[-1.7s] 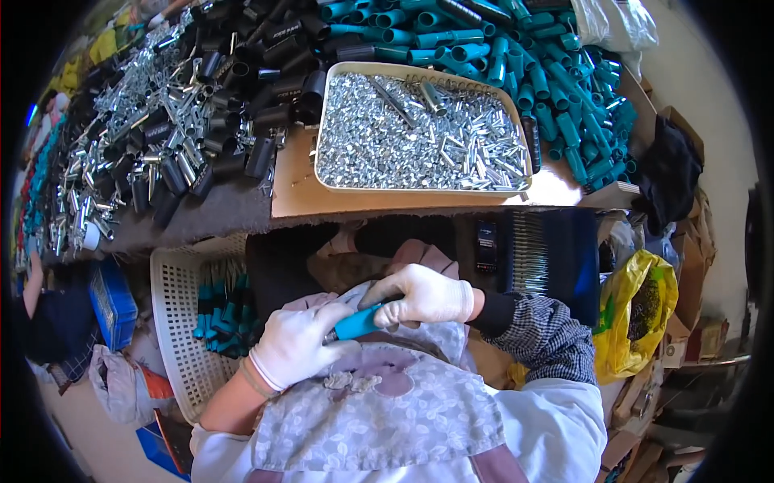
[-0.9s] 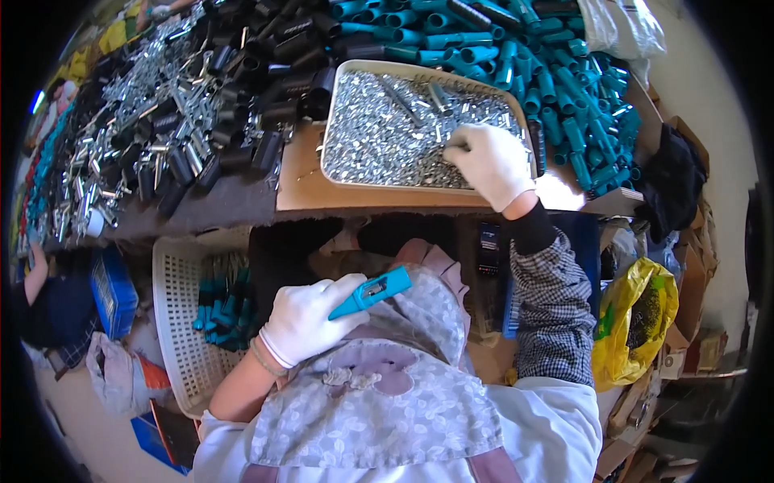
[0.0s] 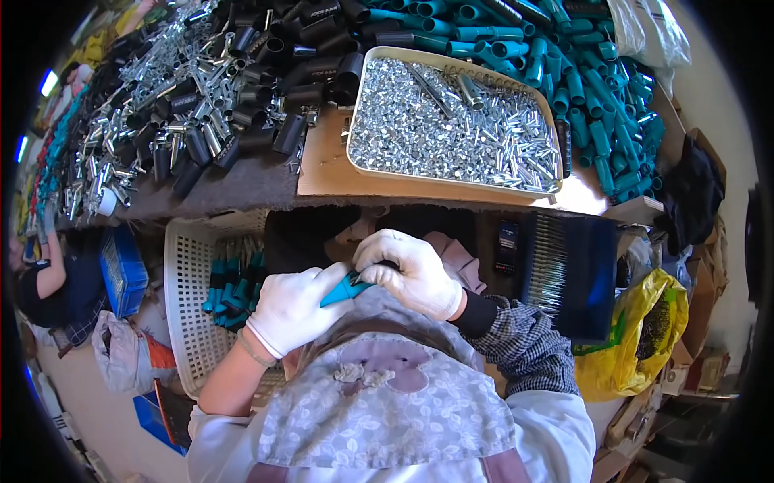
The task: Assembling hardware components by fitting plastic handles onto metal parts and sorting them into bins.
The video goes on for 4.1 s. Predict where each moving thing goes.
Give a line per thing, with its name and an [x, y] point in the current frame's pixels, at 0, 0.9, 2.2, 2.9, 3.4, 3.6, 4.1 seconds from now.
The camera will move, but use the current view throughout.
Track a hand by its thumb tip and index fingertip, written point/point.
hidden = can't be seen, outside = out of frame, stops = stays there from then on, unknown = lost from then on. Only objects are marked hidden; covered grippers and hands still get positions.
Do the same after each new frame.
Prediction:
teal plastic handle with metal tube: [342, 291] [353, 303] [351, 285] [329, 275] [336, 289] [348, 284] [334, 282]
left hand: [348, 303]/[343, 270] [362, 315]/[355, 288] [343, 306]/[347, 274] [330, 295]/[317, 263] [327, 304]/[325, 273] [333, 300]/[330, 252] [340, 292]/[320, 232]
right hand: [366, 277]/[366, 267] [376, 303]/[379, 286] [354, 298]/[357, 277] [333, 157]/[337, 156] [342, 252]/[344, 243] [351, 259]/[351, 250] [341, 278]/[338, 260]

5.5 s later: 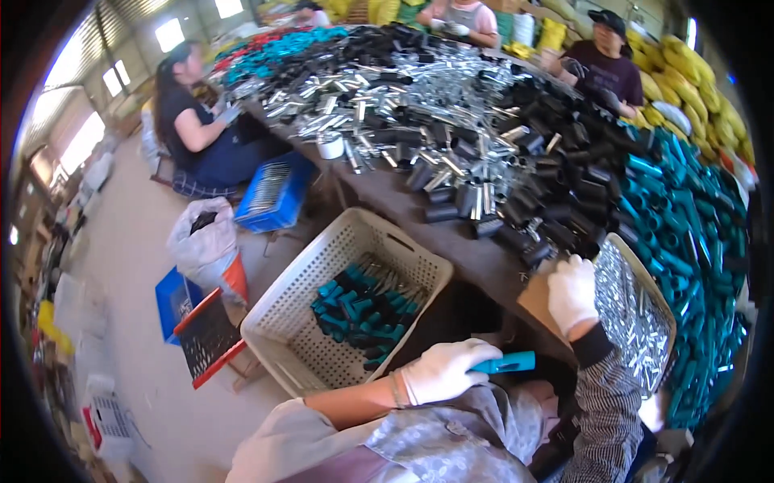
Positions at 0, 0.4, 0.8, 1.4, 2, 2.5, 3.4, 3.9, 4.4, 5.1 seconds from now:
teal plastic handle with metal tube: [498, 363] [489, 322] [495, 333] [464, 328] [462, 330] [505, 365] [513, 382] [542, 390] [634, 421] hidden
black plastic sleeve: [537, 254] [537, 254] [537, 254] [537, 254] [536, 279] [555, 335] [523, 383] [549, 392] [647, 426] hidden
left hand: [483, 380]/[495, 355] [481, 339]/[485, 318] [484, 352]/[487, 323] [451, 331]/[471, 326] [451, 326]/[465, 320] [501, 365]/[503, 363] [516, 396]/[518, 375] [544, 405]/[541, 386] [626, 441]/[645, 417] [641, 444]/[650, 426]
right hand: [550, 282]/[553, 283] [515, 335]/[522, 335] [498, 346]/[511, 345] [493, 316]/[502, 304] [541, 281]/[544, 263] [548, 352]/[562, 309] [609, 401]/[606, 392] [638, 467]/[638, 468] [628, 478]/[631, 478] [619, 461]/[617, 466]

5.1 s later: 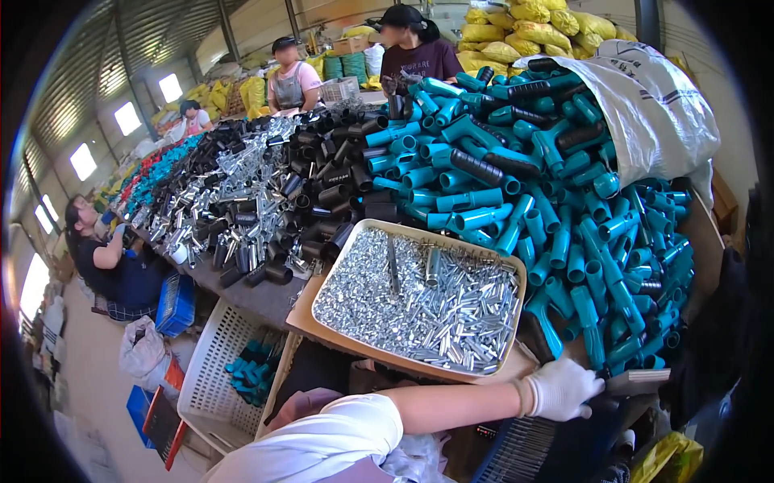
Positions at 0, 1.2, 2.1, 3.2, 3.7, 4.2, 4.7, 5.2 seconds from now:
bunch of dark metal springs: hidden hidden hidden hidden hidden hidden [652, 233] [532, 251]
left hand: [582, 416]/[588, 389] [579, 427]/[588, 395] [582, 427]/[588, 397] [582, 414]/[584, 388] [584, 420]/[591, 394] [586, 418]/[591, 391] [589, 417]/[588, 392] [585, 424]/[568, 405]
right hand: [616, 417]/[620, 420] [612, 408]/[618, 406] [607, 420]/[613, 416] [636, 424]/[643, 429] [670, 436]/[681, 433] unknown

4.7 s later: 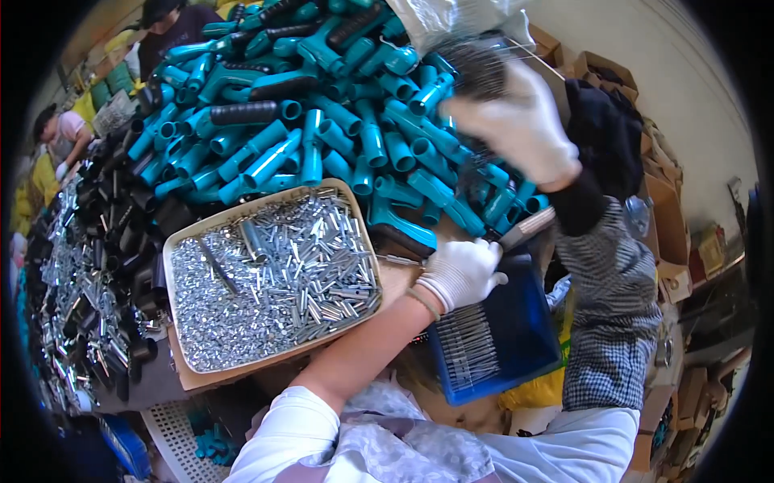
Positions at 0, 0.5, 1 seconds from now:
bunch of dark metal springs: [476, 85] [344, 160] [347, 187]
left hand: [503, 278]/[486, 257] [506, 286]/[475, 278] [507, 280]/[492, 258]
right hand: [451, 112]/[449, 83] [353, 182]/[343, 110] [624, 147]/[626, 133]

